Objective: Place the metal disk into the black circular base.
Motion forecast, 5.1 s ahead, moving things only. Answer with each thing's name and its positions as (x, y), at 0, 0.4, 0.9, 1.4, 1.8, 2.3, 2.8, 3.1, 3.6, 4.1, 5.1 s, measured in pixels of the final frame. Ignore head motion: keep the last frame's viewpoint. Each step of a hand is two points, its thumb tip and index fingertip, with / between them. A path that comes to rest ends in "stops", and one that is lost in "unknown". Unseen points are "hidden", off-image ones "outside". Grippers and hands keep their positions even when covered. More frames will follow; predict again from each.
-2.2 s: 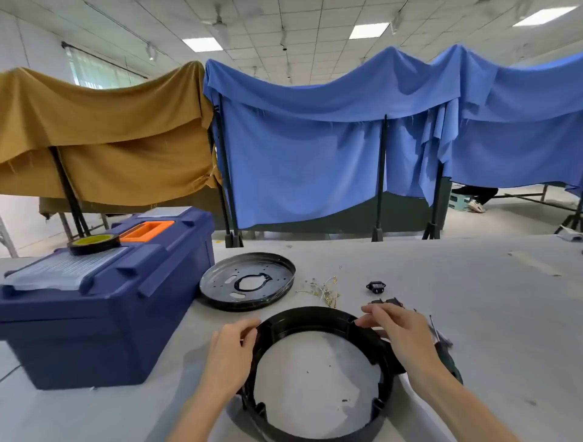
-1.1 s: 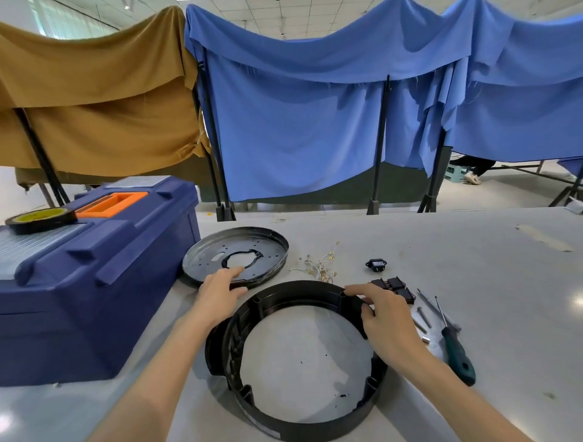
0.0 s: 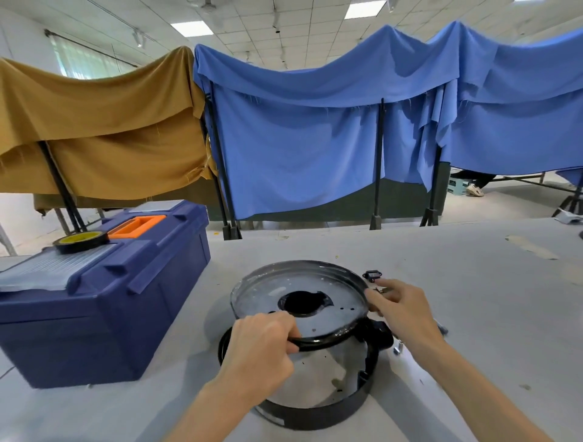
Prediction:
perforated metal disk: (301, 302) (308, 326) (308, 337) stops
long silver screw: hidden hidden hidden hidden hidden (400, 287) (333, 319) (332, 332) (331, 378) (326, 385) (287, 385)
long silver screw: hidden hidden hidden hidden hidden hidden (339, 315) (332, 317) (334, 343) stops
left hand: (288, 339)/(295, 336) (330, 344)/(331, 346) (235, 320)/(251, 294) (235, 320)/(251, 292) (235, 320)/(250, 294) (257, 291)/(257, 268) (334, 314)/(334, 314) (328, 321)/(328, 323) (329, 360)/(334, 361) (321, 367)/(329, 370) (277, 370)/(291, 377)
right hand: (366, 290)/(369, 281) (384, 315)/(372, 308) (385, 330)/(372, 309) (411, 318)/(404, 313) (397, 320)/(402, 326) (398, 283)/(399, 290) (334, 316)/(337, 317) (337, 315)/(332, 318) (335, 341)/(330, 340) stops

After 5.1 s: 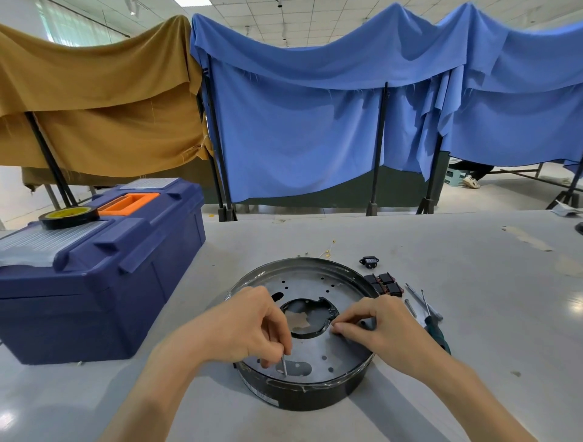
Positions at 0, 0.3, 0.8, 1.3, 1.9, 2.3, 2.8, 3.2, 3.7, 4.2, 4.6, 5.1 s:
perforated metal disk: (304, 320) (304, 320) (304, 320) (304, 320) (300, 320) (301, 319) (297, 322) (299, 336) (299, 337) (295, 341) (298, 348) (297, 349)
black circular base: (302, 349) (302, 349) (302, 349) (302, 349) (302, 349) (302, 349) (296, 353) (301, 369) (301, 372) (298, 375) (301, 379) (303, 377)
long silver screw: (284, 365) (268, 367) (269, 374) hidden hidden hidden hidden hidden hidden hidden hidden hidden
left hand: (275, 350)/(288, 357) (263, 353)/(275, 360) (278, 364)/(285, 361) (266, 360)/(275, 364) (264, 393)/(268, 381) (280, 390)/(275, 385) (331, 370)/(329, 369) (389, 344)/(364, 357) (311, 329)/(311, 303) (327, 345)/(294, 320) (336, 341)/(293, 331) (336, 345)/(289, 321)
right hand: (334, 326)/(328, 326) (334, 326)/(328, 327) (335, 326)/(327, 326) (334, 326)/(328, 326) (334, 323)/(328, 325) (348, 301)/(353, 271) (352, 299)/(375, 281) (374, 336)/(351, 315) (373, 329)/(347, 306) (359, 314)/(345, 309) (357, 305)/(345, 303) (365, 285)/(353, 299)

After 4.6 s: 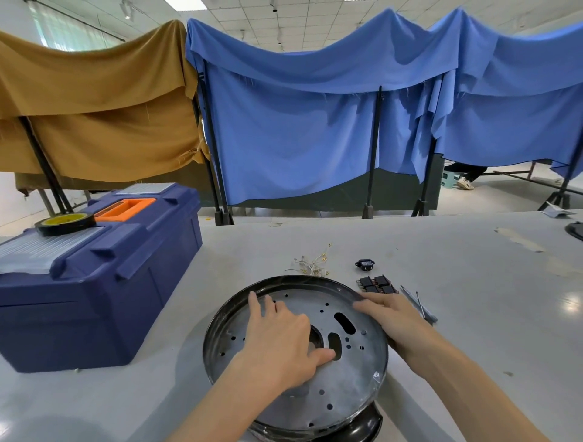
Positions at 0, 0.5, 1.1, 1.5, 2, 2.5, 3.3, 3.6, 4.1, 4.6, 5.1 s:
perforated metal disk: (295, 352) (293, 353) (290, 353) (290, 351) (286, 339) (286, 334) (272, 307) (272, 307) (272, 308) (277, 308) (275, 305)
black circular base: (297, 383) (299, 380) (304, 377) (304, 377) (304, 377) (304, 377) (304, 377) (310, 372) (301, 360) stops
long silver screw: hidden hidden (394, 315) hidden hidden hidden (397, 316) (421, 308) stops
left hand: (332, 345)/(289, 335) (332, 348)/(285, 325) (346, 338)/(352, 320) (346, 328)/(364, 314) (364, 305)/(347, 342) (389, 361)/(375, 339) (340, 322)/(343, 317) (340, 325)/(346, 317) (342, 328)/(350, 322) (345, 330)/(353, 322) (343, 323)/(352, 315)
right hand: (353, 308)/(341, 307) (360, 289)/(348, 302) (377, 296)/(376, 306) (368, 314)/(360, 309) (363, 302)/(359, 299) (365, 302)/(363, 297) (378, 316)/(379, 323) (369, 360)/(362, 339) (351, 348)/(351, 315) (360, 333)/(342, 302) (358, 335)/(340, 303)

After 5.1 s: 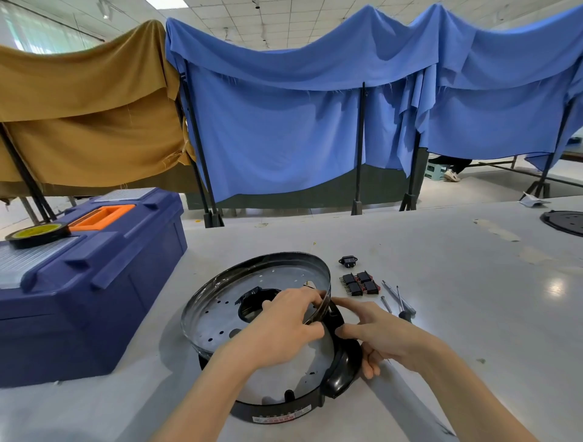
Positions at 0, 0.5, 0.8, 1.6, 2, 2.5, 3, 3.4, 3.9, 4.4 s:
perforated metal disk: (256, 306) (262, 306) (261, 308) (260, 321) (261, 329) (261, 331) (263, 335) (260, 341) stops
black circular base: (277, 360) (277, 361) (277, 362) (271, 370) (271, 370) (273, 368) (274, 369) (272, 373) stops
left hand: (321, 321)/(330, 312) (328, 321)/(335, 314) (325, 327)/(332, 321) (324, 335)/(329, 329) (343, 334)/(330, 340) (332, 314)/(329, 283) (334, 327)/(327, 296) (333, 330)/(324, 299) (361, 332)/(344, 318) (374, 369)/(349, 320)
right hand: (338, 332)/(321, 301) (338, 331)/(322, 300) (338, 332)/(321, 302) (330, 333)/(316, 310) (334, 328)/(318, 319) (340, 281)/(324, 305) (333, 292)/(321, 317) (342, 293)/(331, 316) (345, 295)/(337, 318) (371, 322)/(372, 319)

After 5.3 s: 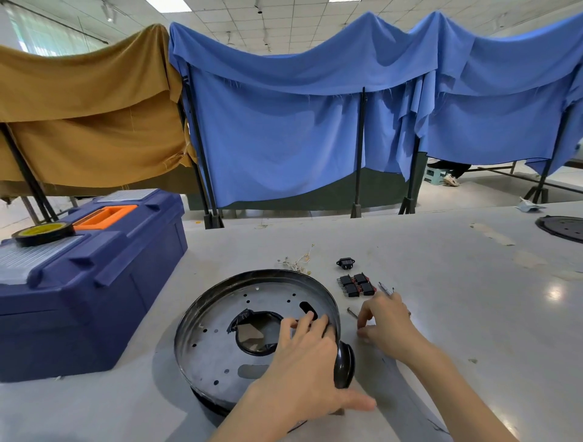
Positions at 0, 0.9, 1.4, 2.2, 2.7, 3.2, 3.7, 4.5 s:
perforated metal disk: (258, 339) (252, 304) (246, 279) (250, 285) (249, 286) (251, 286) (251, 281) (244, 286)
black circular base: (266, 371) (266, 332) (271, 293) (287, 295) (287, 296) (289, 297) (291, 296) (257, 314)
small silver nut: (361, 334) (348, 298) (346, 290) (333, 223) (319, 214) (321, 216) (333, 219) hidden
left hand: (374, 397)/(333, 323) (332, 327)/(315, 304) (287, 260)/(289, 241) (254, 260)/(253, 239) (255, 262)/(262, 240) (260, 265)/(267, 239) (267, 265)/(270, 250) (266, 315)/(290, 284)
right hand: (356, 328)/(355, 327) (352, 305)/(349, 306) (346, 294)/(349, 295) (336, 227)/(337, 223) (319, 218)/(321, 216) (320, 219)/(322, 216) (329, 223)/(343, 210) (327, 280)/(332, 233)

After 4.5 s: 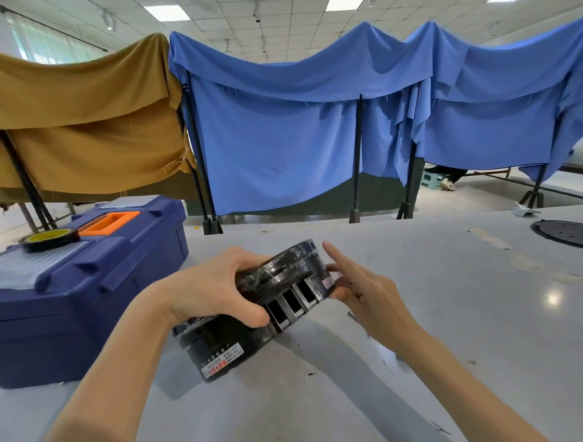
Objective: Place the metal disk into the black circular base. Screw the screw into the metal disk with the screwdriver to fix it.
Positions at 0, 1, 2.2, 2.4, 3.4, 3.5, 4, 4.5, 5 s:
perforated metal disk: (248, 292) (263, 328) (278, 334) (279, 334) (281, 335) (282, 335) (282, 337) stops
black circular base: (261, 319) (268, 357) (282, 368) (283, 368) (285, 371) (285, 371) (285, 371) (287, 374) (290, 379)
green-handled screwdriver: (394, 331) (394, 331) (394, 331) (394, 331) (394, 331) (389, 333) (374, 288) (330, 282) (329, 274)
left hand: (270, 319)/(293, 289) (283, 418)/(323, 361) (327, 368)/(335, 313) (332, 368)/(336, 313) (335, 372)/(332, 316) (335, 373)/(333, 315) (334, 377)/(333, 315) (319, 318)/(320, 295) (260, 290)/(253, 288)
right hand: (329, 285)/(333, 239) (323, 349)/(317, 313) (343, 347)/(330, 322) (353, 333)/(342, 328) (383, 310)/(402, 307) (382, 322)/(406, 314) (390, 286)/(390, 281) (349, 315)/(355, 307) (354, 316)/(360, 314)

